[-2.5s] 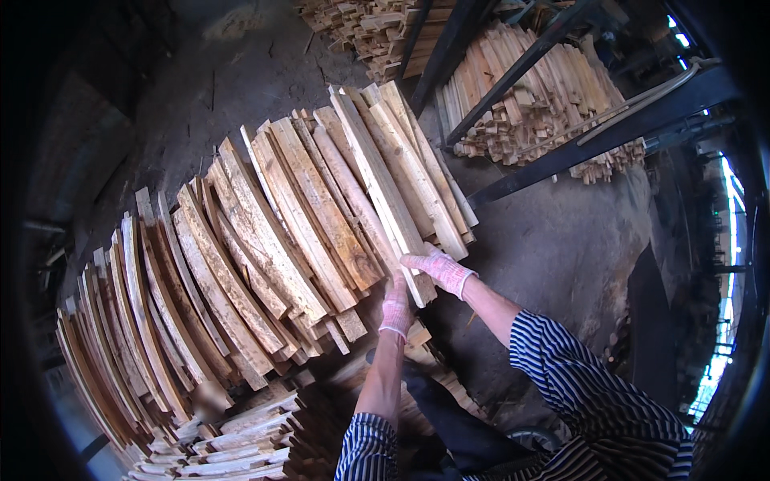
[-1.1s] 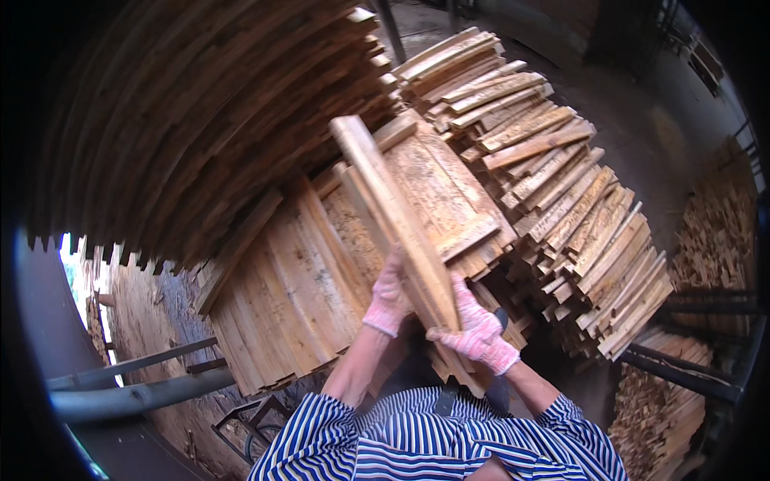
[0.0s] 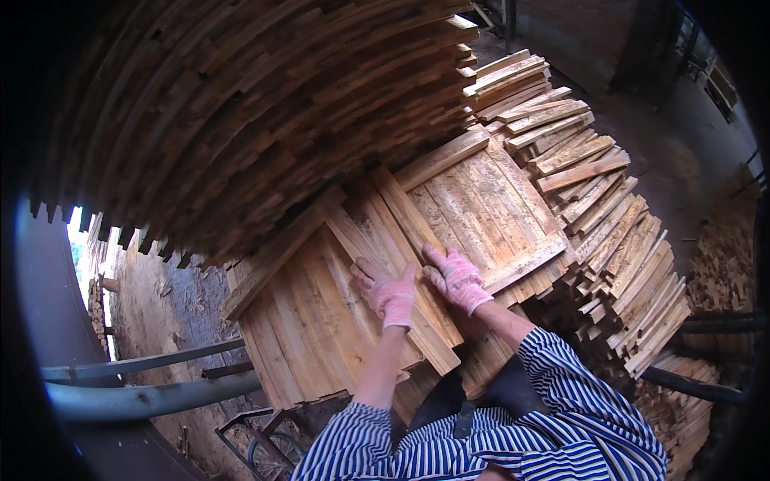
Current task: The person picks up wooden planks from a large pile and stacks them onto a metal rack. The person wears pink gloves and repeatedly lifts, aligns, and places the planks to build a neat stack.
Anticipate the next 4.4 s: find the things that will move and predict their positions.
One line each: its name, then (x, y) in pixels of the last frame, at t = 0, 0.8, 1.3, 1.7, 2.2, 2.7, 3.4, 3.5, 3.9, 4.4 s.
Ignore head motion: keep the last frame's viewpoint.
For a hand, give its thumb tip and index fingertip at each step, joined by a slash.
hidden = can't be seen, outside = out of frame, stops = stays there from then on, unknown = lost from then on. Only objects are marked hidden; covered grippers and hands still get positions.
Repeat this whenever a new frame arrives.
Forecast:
bundle of pale wooden planks: (391, 271) (311, 365) (352, 362) stops
bundle of thick wooden planks: (633, 272) (633, 272) (633, 272) (633, 272) (633, 272) (633, 272) (632, 279) (632, 278) (637, 276) (610, 316)
narrow wooden spacer plank: (277, 259) (277, 259) (277, 259) (310, 233) hidden hidden hidden hidden hidden hidden
left hand: (403, 264)/(353, 259) (297, 375)/(296, 381) (269, 328)/(241, 317) (250, 288)/(247, 267) (283, 265)/(273, 248) (501, 331)/(494, 296) (607, 308)/(594, 308) (609, 311)/(592, 308) (629, 299)/(623, 304) (617, 319)/(608, 323)
right hand: (428, 272)/(430, 246) (362, 371)/(335, 360) (330, 343)/(308, 324) (316, 231)/(302, 217) (319, 253)/(304, 229) (575, 328)/(585, 334) (626, 308)/(623, 326) (633, 309)/(624, 323) (639, 311)/(630, 321) (607, 330)/(598, 328)

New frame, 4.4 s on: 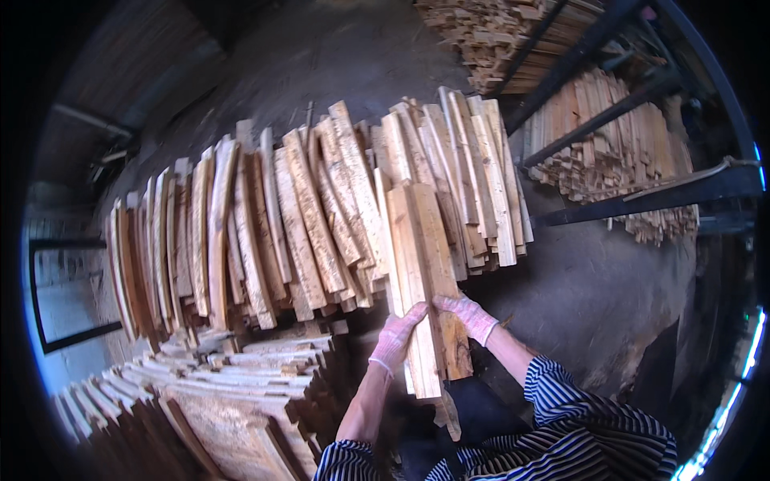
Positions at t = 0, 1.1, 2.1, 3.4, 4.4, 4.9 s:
bundle of thick wooden planks: (421, 283) outside outside outside outside outside
left hand: (420, 310)/(423, 309) outside outside outside outside outside
right hand: (436, 302)/(429, 302) outside outside/(243, 459) outside outside outside

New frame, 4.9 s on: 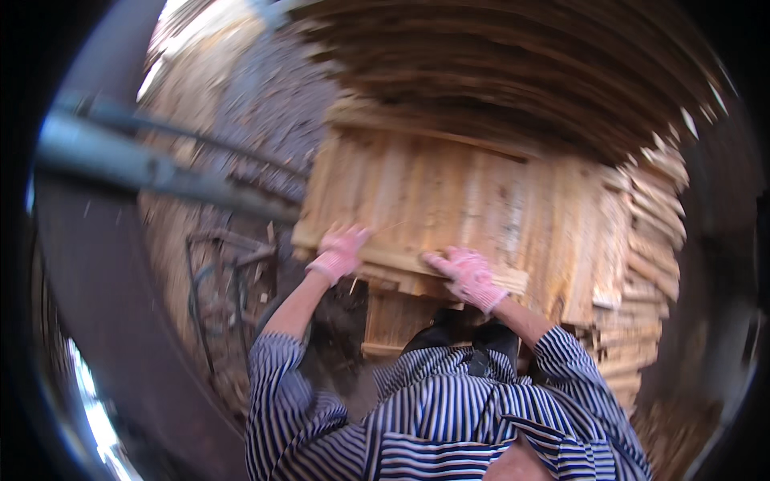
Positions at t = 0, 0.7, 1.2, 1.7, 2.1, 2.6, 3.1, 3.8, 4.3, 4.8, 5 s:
bundle of thick wooden planks: (407, 259) (509, 297) stops
bundle of orange-tan wooden planks: hidden hidden (633, 361) (633, 361) (634, 368) (635, 354) (614, 359) (637, 363) (691, 231) (602, 218) (562, 257)
left hand: (361, 257)/(367, 232) (431, 247)/(436, 211) (552, 372)/(550, 359) (600, 349)/(610, 325) (594, 342)/(611, 321) (602, 374)/(607, 356) (613, 359)/(603, 355) (617, 378)/(613, 369) (665, 295)/(672, 276) (571, 199)/(582, 196) (543, 212)/(547, 210)
right hand: (450, 276)/(428, 257) (466, 319)/(471, 306) (545, 390)/(543, 392) (608, 359)/(607, 376) (610, 375)/(606, 382) (608, 368)/(598, 355) (600, 379)/(588, 366) (602, 403)/(608, 386) (611, 318)/(639, 286) (590, 291)/(621, 265) (593, 276)/(606, 262)

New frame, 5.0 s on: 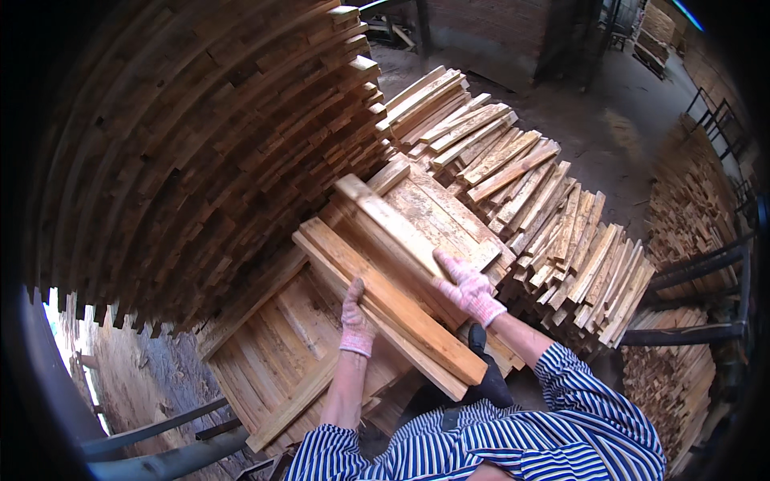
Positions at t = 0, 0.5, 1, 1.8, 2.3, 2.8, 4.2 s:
bundle of orange-tan wooden planks: (391, 301) (404, 270) (410, 271) (432, 238) stops
bundle of speckled wooden planks: hidden hidden hidden (582, 224) (582, 224) (586, 227) (522, 218)
left hand: (349, 286)/(357, 276) (373, 254)/(391, 249) (368, 252)/(397, 256) (437, 264)/(408, 230) (450, 266)/(425, 235) (534, 304)/(526, 291) (513, 221)/(521, 219)
right hand: (427, 283)/(434, 252) (413, 293)/(413, 252) (423, 228)/(422, 205) (441, 213)/(437, 204) (471, 205)/(479, 191) (552, 251)/(574, 265) (542, 263)/(546, 224)

